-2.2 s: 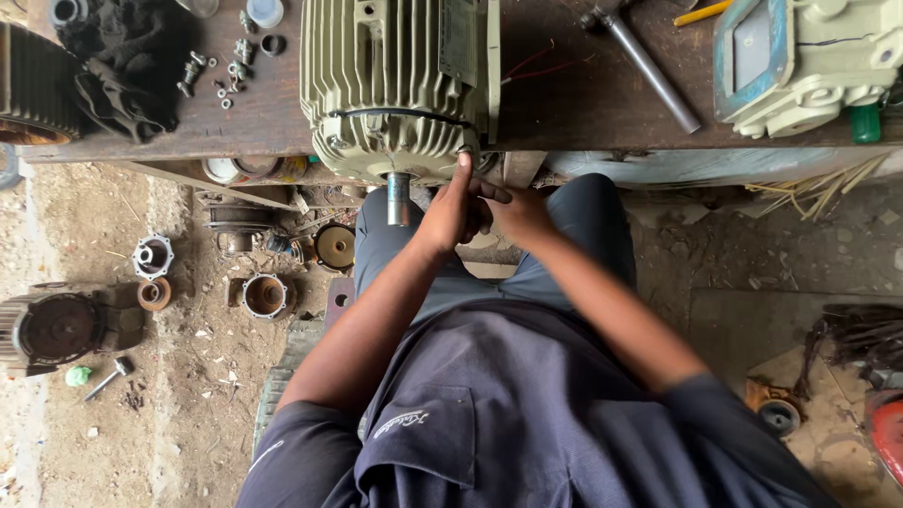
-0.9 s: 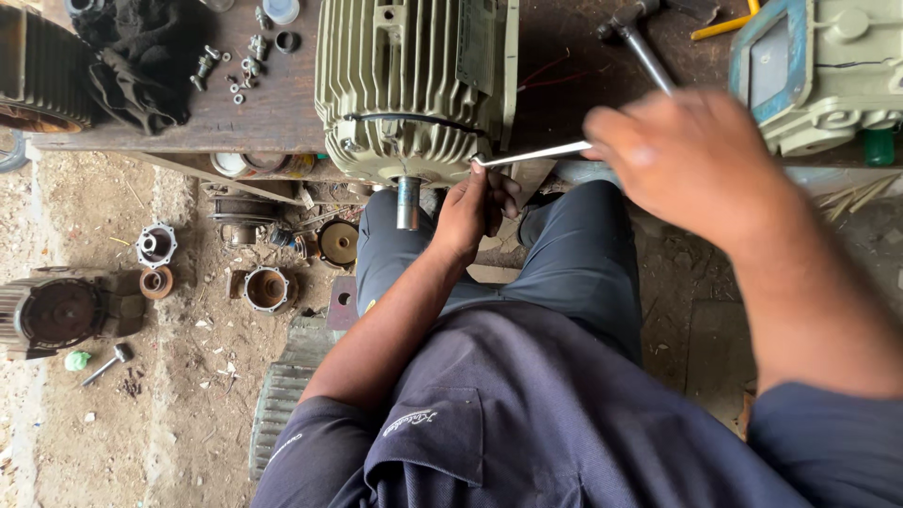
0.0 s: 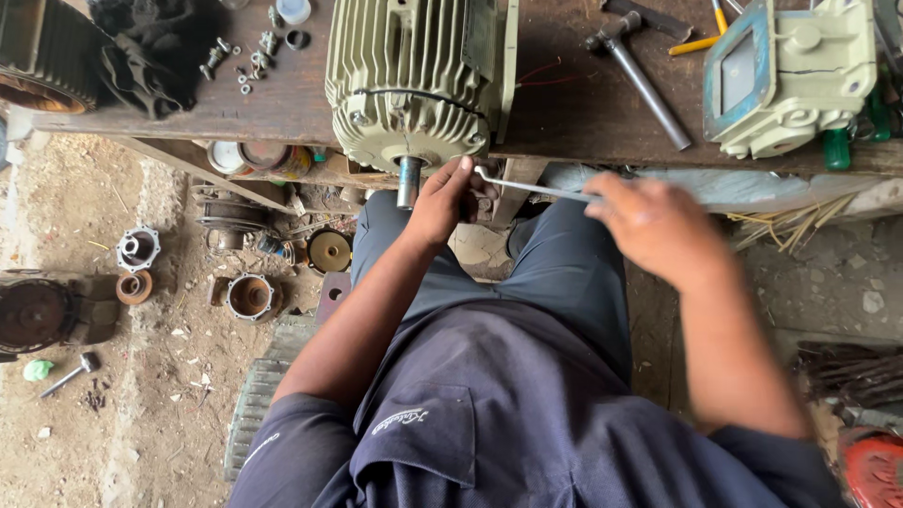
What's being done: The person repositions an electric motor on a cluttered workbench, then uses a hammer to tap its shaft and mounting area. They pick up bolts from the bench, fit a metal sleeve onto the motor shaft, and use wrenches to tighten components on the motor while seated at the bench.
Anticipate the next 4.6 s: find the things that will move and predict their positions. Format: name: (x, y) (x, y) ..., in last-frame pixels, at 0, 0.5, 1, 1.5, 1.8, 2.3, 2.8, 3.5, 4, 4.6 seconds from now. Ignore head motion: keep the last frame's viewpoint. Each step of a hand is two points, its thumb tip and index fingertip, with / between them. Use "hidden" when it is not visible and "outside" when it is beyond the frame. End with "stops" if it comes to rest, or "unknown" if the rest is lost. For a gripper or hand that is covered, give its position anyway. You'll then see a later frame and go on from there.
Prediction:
long silver ring wrench: (547, 190) (519, 138) (532, 145) (494, 189) (519, 202) (533, 154) (516, 145) (520, 175) (514, 210) (319, 183)
left hand: (466, 160)/(490, 170) (471, 151)/(505, 164) (473, 153)/(524, 184) (466, 159)/(503, 203) (478, 169)/(498, 202) (485, 163)/(511, 173) (476, 153)/(515, 174) (467, 155)/(506, 185) (464, 203)/(490, 208) (387, 187)/(397, 195)
right hand: (591, 209)/(597, 189) (558, 132)/(558, 129) (587, 130)/(593, 140) (503, 207)/(502, 203) (541, 229)/(554, 227) (602, 153)/(580, 150) (573, 144)/(572, 135) (540, 178)/(546, 161) (536, 227)/(527, 210) (259, 179)/(255, 169)

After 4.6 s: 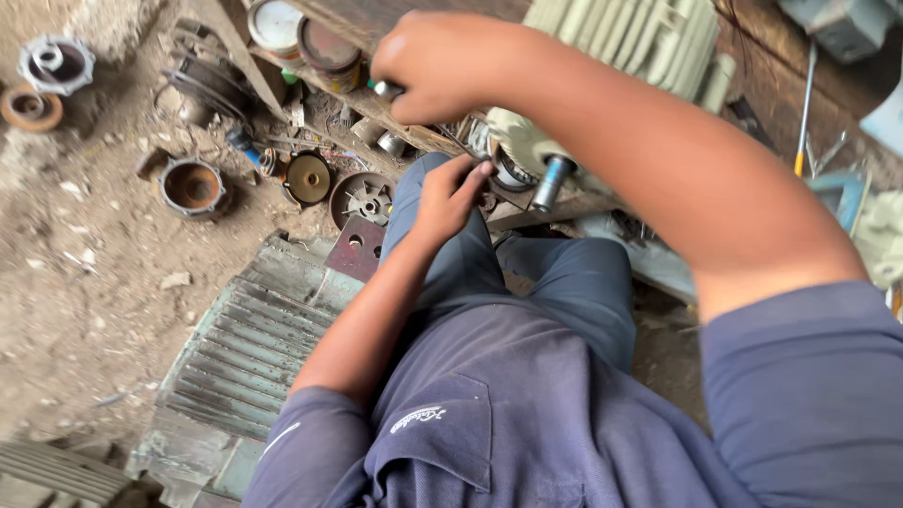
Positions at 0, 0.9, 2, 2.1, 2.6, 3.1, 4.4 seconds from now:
long silver ring wrench: (440, 133) (454, 137) (552, 154) (550, 162) (445, 102) (449, 107) (522, 176)
left hand: (490, 166)/(487, 177) (520, 144)/(526, 158) (504, 137)/(505, 131) (504, 146)/(504, 132) (509, 134)/(501, 133) (511, 132)/(513, 133) (487, 162)/(482, 153)
right hand: (409, 105)/(401, 89) (415, 134)/(412, 126) (608, 182)/(601, 164) (603, 185)/(595, 169) (392, 87)/(393, 70) (399, 98)/(399, 80) (549, 200)/(552, 181)

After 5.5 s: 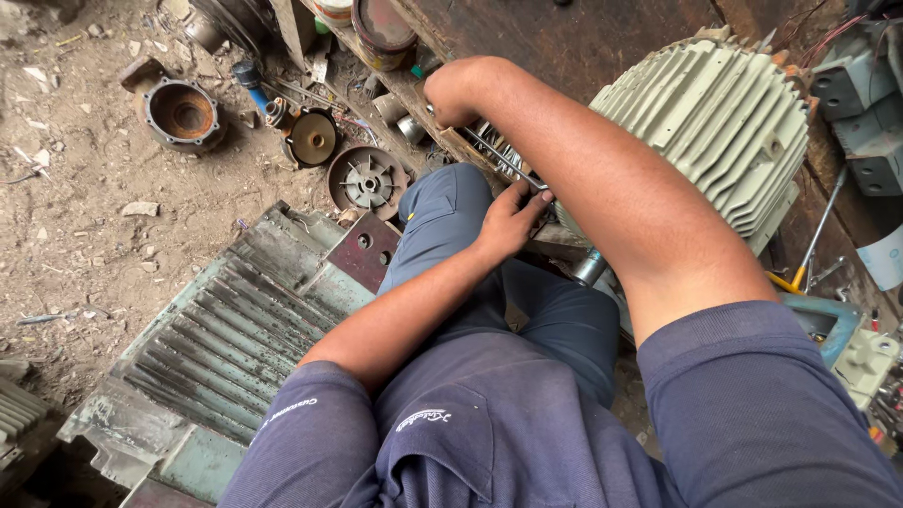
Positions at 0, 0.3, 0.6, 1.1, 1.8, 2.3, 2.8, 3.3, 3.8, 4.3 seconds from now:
long silver ring wrench: (492, 151) (514, 130) (596, 218) (553, 223) (495, 147) (605, 209) (571, 219) (496, 132) (490, 139) (498, 142)
left hand: (556, 188)/(543, 201) (548, 187)/(541, 168) (538, 184)/(528, 174) (527, 209)/(524, 194) (554, 179)/(541, 177) (545, 180)/(535, 168) (526, 202)/(525, 199) (549, 182)/(536, 191) (543, 182)/(532, 187) (560, 183)/(543, 185)
right hand: (450, 126)/(454, 115) (496, 107)/(495, 91) (640, 269)/(652, 256) (577, 249)/(584, 226) (422, 125)/(435, 106) (651, 245)/(662, 232) (612, 255)/(620, 243) (424, 88)/(447, 78) (421, 102)/(436, 92) (429, 112)/(437, 99)

